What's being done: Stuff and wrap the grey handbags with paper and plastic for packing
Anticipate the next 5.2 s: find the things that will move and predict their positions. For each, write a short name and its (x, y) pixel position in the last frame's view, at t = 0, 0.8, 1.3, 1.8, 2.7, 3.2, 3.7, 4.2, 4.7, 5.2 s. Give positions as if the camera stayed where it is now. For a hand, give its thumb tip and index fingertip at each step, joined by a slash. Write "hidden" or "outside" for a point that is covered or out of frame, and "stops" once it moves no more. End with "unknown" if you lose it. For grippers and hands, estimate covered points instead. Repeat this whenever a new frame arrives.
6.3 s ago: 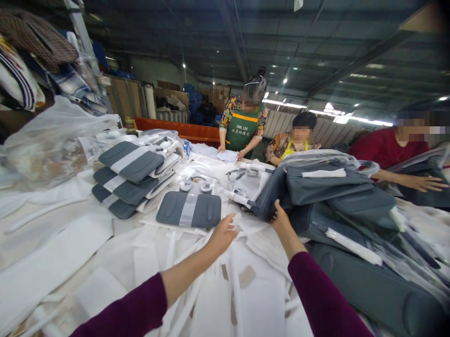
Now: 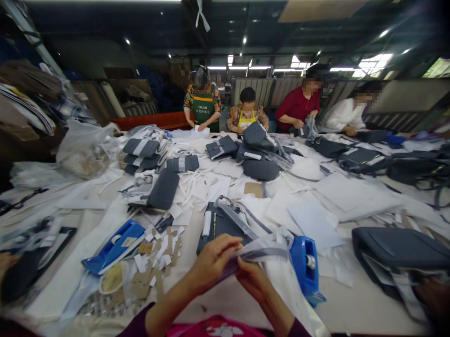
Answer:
grey bag with gold zipper and long straps: (224, 227) (223, 233) (226, 232) (226, 234) (225, 234) (215, 236) (214, 240) hidden hidden (215, 231)
left hand: (236, 254)/(239, 251) (239, 277)/(235, 275) (244, 273)/(242, 273) (260, 268)/(260, 266) (193, 235)/(192, 229) unknown
right hand: (241, 261)/(235, 253) (263, 283)/(262, 271) (282, 290)/(282, 282) (273, 267)/(276, 268) (260, 235)/(261, 232) (243, 234)/(241, 238) (255, 233)/(259, 234) (234, 189)/(233, 190) (230, 174)/(229, 175) (231, 163)/(230, 161)

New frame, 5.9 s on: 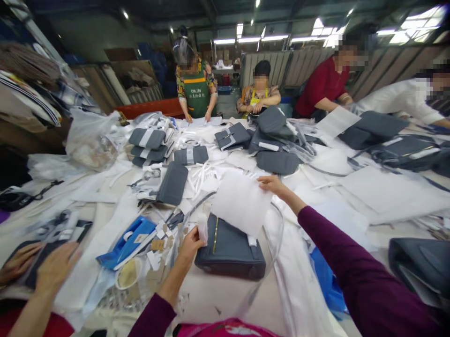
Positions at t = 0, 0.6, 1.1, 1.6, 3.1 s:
white wrapping sheet: (241, 201) (223, 217) (230, 227) stops
left hand: (206, 240)/(207, 226) (204, 250)/(207, 242) (208, 237)/(205, 216) (233, 227)/(232, 215) (243, 227)/(238, 215)
right hand: (259, 185)/(256, 181) (236, 199)/(234, 198) (234, 207)/(233, 206) unknown

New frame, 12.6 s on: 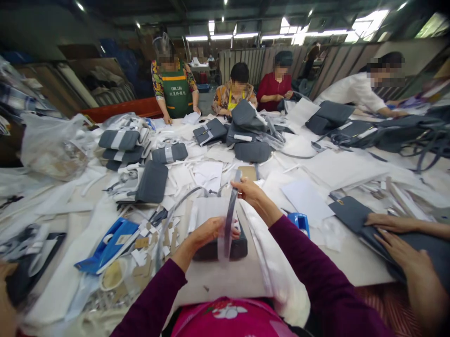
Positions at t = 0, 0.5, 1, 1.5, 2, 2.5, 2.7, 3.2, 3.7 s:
grey bag with gold zipper and long straps: (217, 229) (218, 236) (219, 239) (222, 239) (222, 238) (219, 233) (218, 232) (220, 231) (218, 225)
left hand: (224, 218)/(237, 223) (226, 233)/(233, 236) (222, 228)/(225, 227) (228, 213)/(231, 212) (202, 237)/(202, 239) (110, 246)/(116, 247) (110, 251)/(124, 231) (197, 258)/(197, 261) (211, 198)/(207, 198)
right hand: (230, 182)/(233, 183) (216, 194)/(215, 194) (221, 243)/(217, 234) (241, 258)/(232, 261) (227, 231)/(224, 236) (217, 191)/(214, 196) (208, 175)/(201, 187) (212, 175)/(208, 172) (228, 228)/(219, 243)

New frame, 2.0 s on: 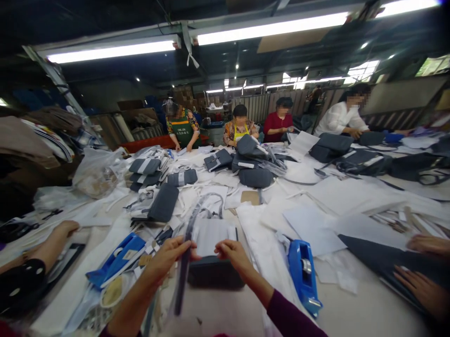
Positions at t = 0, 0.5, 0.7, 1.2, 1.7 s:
grey bag with gold zipper and long straps: (216, 253) (215, 252) (215, 251) (217, 250) (214, 242)
left hand: (195, 241)/(196, 246) (129, 240)/(131, 243) (128, 242)/(139, 231) (190, 266)/(191, 271) (208, 213)/(206, 214)
right hand: (219, 244)/(217, 250) (217, 210)/(214, 214) (210, 195)/(204, 206) (213, 196)/(211, 192) (220, 242)/(212, 256)

